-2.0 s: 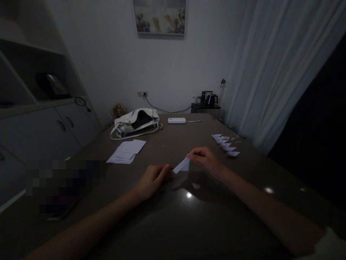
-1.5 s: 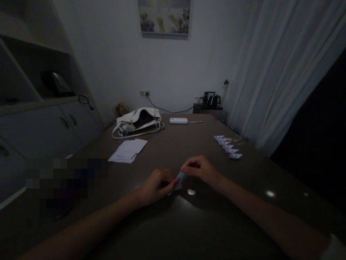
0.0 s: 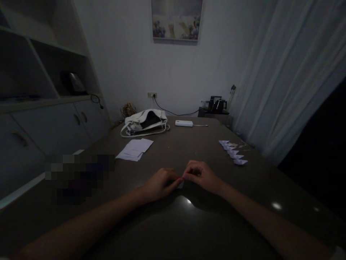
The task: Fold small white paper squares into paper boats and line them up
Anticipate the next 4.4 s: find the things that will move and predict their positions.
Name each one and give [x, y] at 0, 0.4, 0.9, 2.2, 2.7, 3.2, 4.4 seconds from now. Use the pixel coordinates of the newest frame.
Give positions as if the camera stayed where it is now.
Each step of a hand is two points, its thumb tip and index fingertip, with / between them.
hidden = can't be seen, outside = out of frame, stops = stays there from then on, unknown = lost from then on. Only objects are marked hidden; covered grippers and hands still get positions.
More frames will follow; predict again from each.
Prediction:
folded white paper: [181, 183] [193, 159] [181, 183] [182, 179] [181, 179] [182, 179] [185, 175]
left hand: [182, 180]/[178, 188] [179, 173]/[179, 179] [184, 179]/[188, 176] [185, 180]/[185, 175] [185, 179]/[186, 175] [185, 179]/[186, 174] [183, 182]/[184, 170]
right hand: [184, 174]/[186, 176] [198, 154]/[200, 156] [187, 172]/[187, 173] [183, 175]/[184, 165] [183, 175]/[184, 165] [183, 175]/[184, 165] [186, 172]/[186, 162]

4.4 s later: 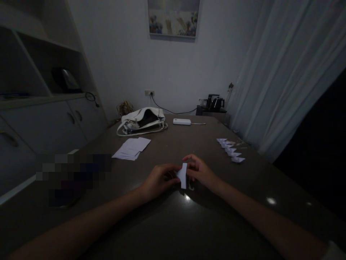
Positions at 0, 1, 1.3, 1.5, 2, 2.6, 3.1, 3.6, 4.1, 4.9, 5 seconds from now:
folded white paper: [183, 175] [180, 168] [178, 165] [178, 166] [180, 171] [179, 173] [179, 172] [180, 175] [179, 173] stops
left hand: [180, 181]/[182, 170] [179, 170]/[178, 171] [178, 168]/[176, 170] [178, 168]/[176, 172] [182, 178]/[180, 180] [182, 180]/[180, 183] [178, 172]/[175, 168] [176, 172]/[177, 173] [178, 170]/[177, 170] stops
right hand: [183, 171]/[184, 162] [183, 168]/[181, 162] [182, 170]/[179, 162] [182, 169]/[180, 163] [182, 169]/[179, 165] [180, 172]/[180, 170] [180, 172]/[181, 172] [180, 171]/[180, 175] [181, 171]/[180, 173] [187, 165]/[187, 166] [186, 167]/[186, 167]

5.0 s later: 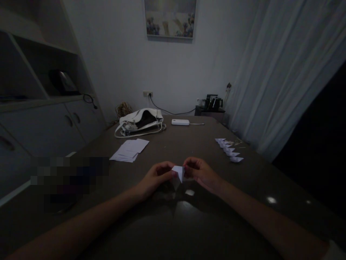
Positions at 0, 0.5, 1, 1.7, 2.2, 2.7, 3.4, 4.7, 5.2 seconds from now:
folded white paper: [178, 173] [179, 178] [179, 180] [177, 179] [178, 175] [178, 176] [180, 177] [175, 184] [175, 185]
left hand: [177, 173]/[178, 172] [179, 174]/[174, 176] [180, 176]/[175, 178] [177, 174]/[177, 176] [175, 169]/[176, 168] [177, 170]/[178, 172] [178, 171]/[175, 176] [176, 179]/[174, 178] [174, 179]/[173, 179]
right hand: [184, 168]/[184, 168] [181, 175]/[179, 169] [180, 176]/[180, 176] [178, 175]/[178, 172] [178, 170]/[178, 174] [179, 171]/[178, 174] [180, 168]/[183, 175] [179, 178]/[180, 177] [182, 190]/[184, 187]

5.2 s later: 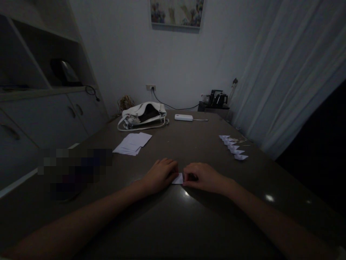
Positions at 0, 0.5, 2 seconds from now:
left hand: [177, 174]/[176, 173] [178, 178]/[179, 175] [177, 185]/[178, 185]
right hand: [186, 184]/[187, 182] [185, 180]/[184, 178] [187, 177]/[186, 176]

